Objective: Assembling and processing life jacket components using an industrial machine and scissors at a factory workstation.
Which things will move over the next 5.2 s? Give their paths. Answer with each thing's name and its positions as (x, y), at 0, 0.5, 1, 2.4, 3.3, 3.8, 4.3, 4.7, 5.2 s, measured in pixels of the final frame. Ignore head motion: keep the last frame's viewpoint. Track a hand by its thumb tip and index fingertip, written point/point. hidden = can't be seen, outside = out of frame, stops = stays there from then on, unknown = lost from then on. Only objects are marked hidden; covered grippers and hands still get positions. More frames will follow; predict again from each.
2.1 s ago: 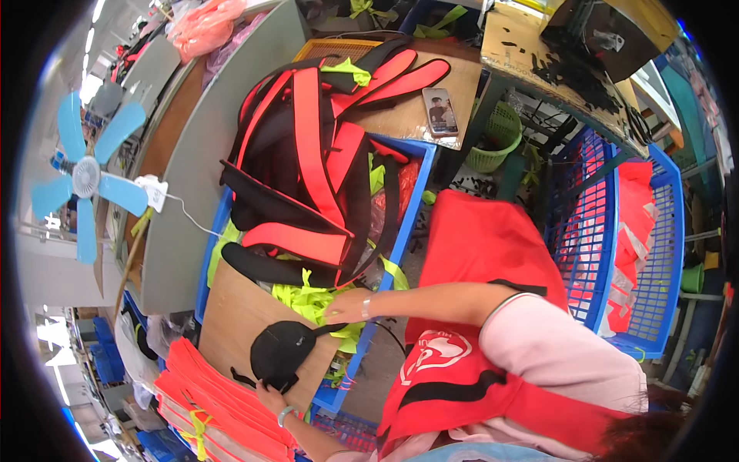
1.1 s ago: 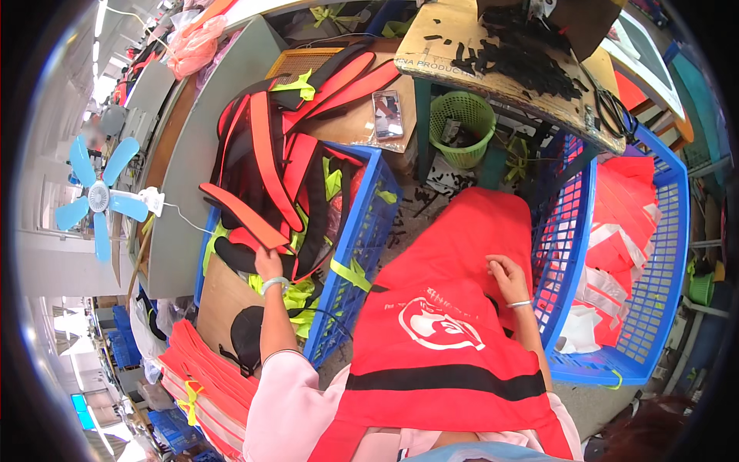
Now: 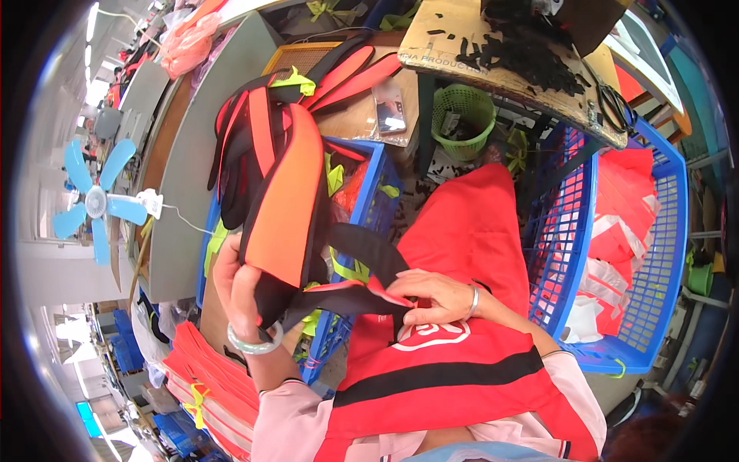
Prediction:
black-handled scissors: (610, 102) (610, 102) (610, 102) (617, 82) (633, 78) stops
red and black padded strip: (372, 252) (470, 305) (524, 292) (554, 206) (549, 218) (607, 165) (582, 131) (578, 116) (581, 113)
red and black padded strip: hidden hidden hidden hidden hidden (493, 184) (479, 152) (489, 100) (494, 90)
left hand: (252, 263)/(260, 246) (191, 354)/(200, 306) (513, 279)/(517, 254) (504, 179)/(503, 182) (505, 208)/(503, 205) (542, 98)/(546, 97) (519, 52)/(515, 53) (520, 40)/(516, 41) (525, 33)/(520, 34)
right hand: (405, 323)/(389, 300) (473, 316)/(469, 280) (526, 290)/(513, 273) (604, 87)/(609, 91) (530, 17)/(528, 11) (579, 96)/(575, 98) (551, 66)/(553, 72) (551, 53)/(554, 61) (556, 47)/(557, 56)

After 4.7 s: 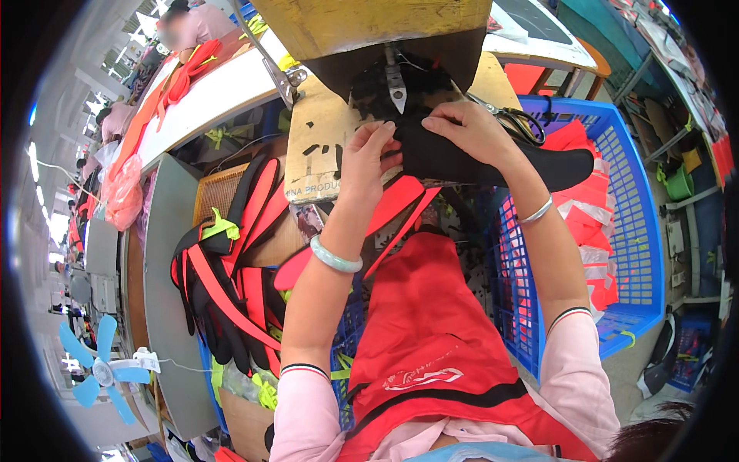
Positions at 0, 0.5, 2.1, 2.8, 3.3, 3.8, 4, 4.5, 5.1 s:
red and black padded strip: (485, 158) (486, 155) (497, 237) (476, 153) (475, 148) (477, 141) (475, 140) (476, 147) (478, 149)
red and black padded strip: (381, 208) (382, 196) (286, 237) (324, 163) (333, 156) (337, 150) (339, 145) (340, 149) (339, 152)
left hand: (390, 125)/(387, 127) (392, 115)/(388, 116) (404, 222)/(397, 210) (381, 131)/(376, 128) (381, 123)/(377, 125) (379, 118)/(374, 119) (379, 114)/(376, 114) (377, 114)/(378, 114) (376, 113)/(371, 114)
right hand: (427, 122)/(436, 123) (429, 113)/(437, 116) (457, 207)/(454, 197) (431, 125)/(432, 122) (428, 118)/(428, 115) (425, 112)/(426, 112) (426, 108)/(425, 109) (427, 110)/(427, 120) (426, 106)/(428, 107)

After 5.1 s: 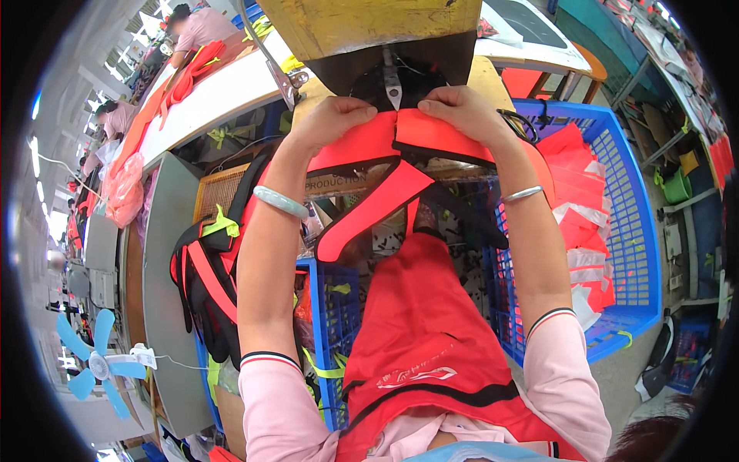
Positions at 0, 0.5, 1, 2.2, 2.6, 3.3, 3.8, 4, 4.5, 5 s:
red and black padded strip: (468, 143) (545, 187) (576, 336) hidden hidden hidden hidden hidden hidden hidden
red and black padded strip: (337, 150) (315, 197) (319, 297) (469, 327) (453, 340) (457, 199) (454, 149) (447, 138) (512, 173) (545, 323)
left hand: (373, 114)/(369, 115) (337, 160)/(339, 156) (364, 226)/(365, 211) (445, 319)/(451, 305) (441, 318)/(446, 306) (388, 175)/(385, 165) (379, 134)/(377, 130) (379, 126)/(376, 123) (354, 145)/(355, 138) (386, 295)/(391, 276)
right hand: (421, 106)/(423, 108) (533, 155)/(531, 152) (439, 244)/(433, 222) (536, 302)/(537, 299) (455, 310)/(458, 300) (437, 166)/(440, 162) (419, 122)/(424, 124) (415, 113)/(421, 116) (495, 143)/(499, 142) (425, 296)/(414, 275)

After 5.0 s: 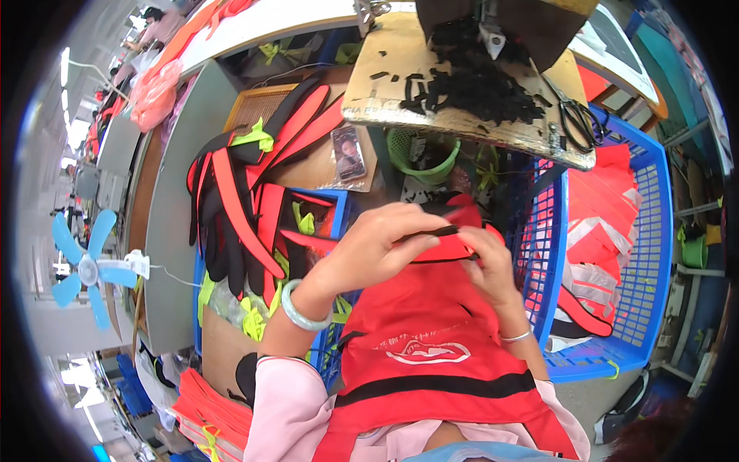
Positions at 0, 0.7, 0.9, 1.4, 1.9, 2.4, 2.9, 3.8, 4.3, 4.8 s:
red and black padded strip: (445, 246) (458, 249) (415, 240) (355, 194) (408, 117) (412, 98) (392, 105) (424, 339) (364, 368) (376, 149)
red and black padded strip: hidden (496, 310) (521, 303) (537, 232) (542, 144) (539, 121) (553, 135) (529, 296) (558, 317) (563, 177)
red and black padded strip: hidden hidden hidden (447, 270) (471, 177) (469, 151) (473, 161) (440, 249) (442, 336) (460, 139)
left hand: (433, 244)/(444, 225) (453, 279)/(476, 242) (471, 263)/(495, 244) (478, 202)/(472, 184) (469, 90)/(460, 89) (466, 69)/(460, 73) (429, 59)/(421, 71) (482, 311)/(472, 294) (438, 328)/(427, 298) (452, 109)/(439, 104)
right hand: (460, 258)/(457, 232) (482, 287)/(489, 273) (507, 285)/(511, 272) (527, 207)/(535, 200) (511, 102)/(515, 107) (502, 79)/(508, 89) (529, 95)/(531, 104) (564, 320)/(530, 299) (512, 311)/(522, 299) (523, 128)/(527, 130)

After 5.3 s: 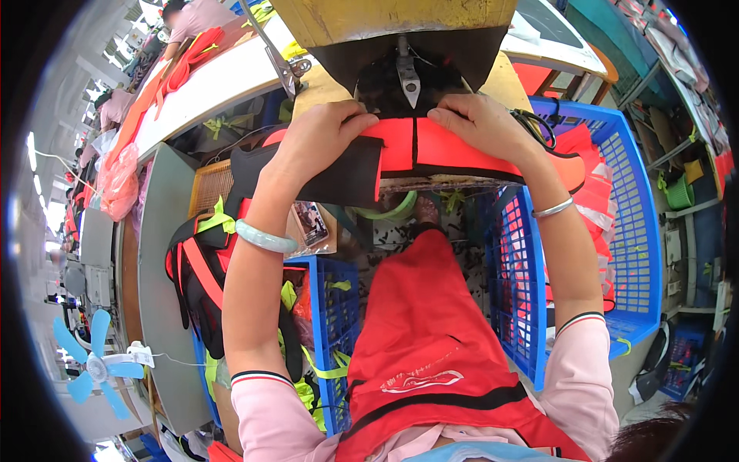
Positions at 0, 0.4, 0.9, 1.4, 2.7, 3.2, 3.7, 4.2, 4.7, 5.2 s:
red and black padded strip: (323, 173) (328, 162) (306, 293) (392, 374) (384, 218) (378, 191) (385, 177) (362, 246) (365, 296) (359, 285)
red and black padded strip: (491, 152) (484, 144) (597, 276) hidden hidden hidden hidden (587, 313) stops
red and black padded strip: (390, 144) (390, 131) (348, 220) (597, 272) (502, 190) (498, 161) (495, 147) (479, 217) (476, 179) (465, 164)
left hand: (372, 121)/(362, 121) (366, 109)/(355, 109) (319, 218)/(311, 210) (412, 308)/(423, 309) (402, 158)/(410, 160) (394, 118)/(396, 124) (392, 105)/(395, 112) (363, 152)/(375, 164) (359, 207)/(371, 225) (343, 199)/(358, 211)
right hand: (434, 115)/(446, 120) (436, 101)/(445, 105) (564, 237)/(570, 232) (611, 265)/(617, 237) (471, 181)/(475, 157) (462, 142)/(468, 132) (463, 133)/(465, 113) (464, 203)/(455, 180) (475, 132)/(472, 151) (451, 120)/(461, 138)

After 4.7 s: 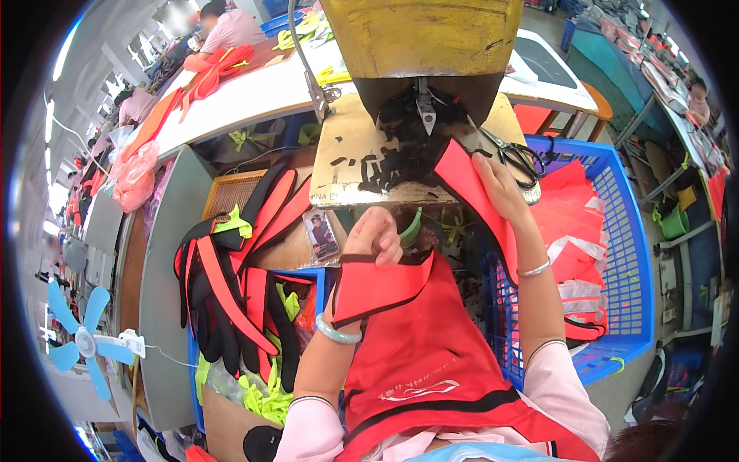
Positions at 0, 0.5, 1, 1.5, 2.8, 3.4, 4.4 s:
red and black padded strip: (379, 286) (374, 276) (357, 288) (597, 302) hidden hidden hidden
red and black padded strip: (476, 196) (467, 185) (413, 265) (607, 291) hidden hidden hidden
chain of red and black padded strips: (225, 298) (225, 298) (225, 298) (225, 298) (169, 329) (168, 391) outside
left hand: (379, 209)/(389, 225) (366, 203)/(378, 214) (371, 202)/(385, 209) (374, 296)/(371, 287) (132, 352)/(129, 325) (119, 422)/(104, 400) outside/(115, 394)
right hand: (476, 156)/(473, 174) (456, 147)/(465, 164) (418, 239)/(424, 242) (621, 248)/(596, 238) (459, 272)/(457, 270) (388, 298)/(388, 296) (330, 421)/(314, 382)

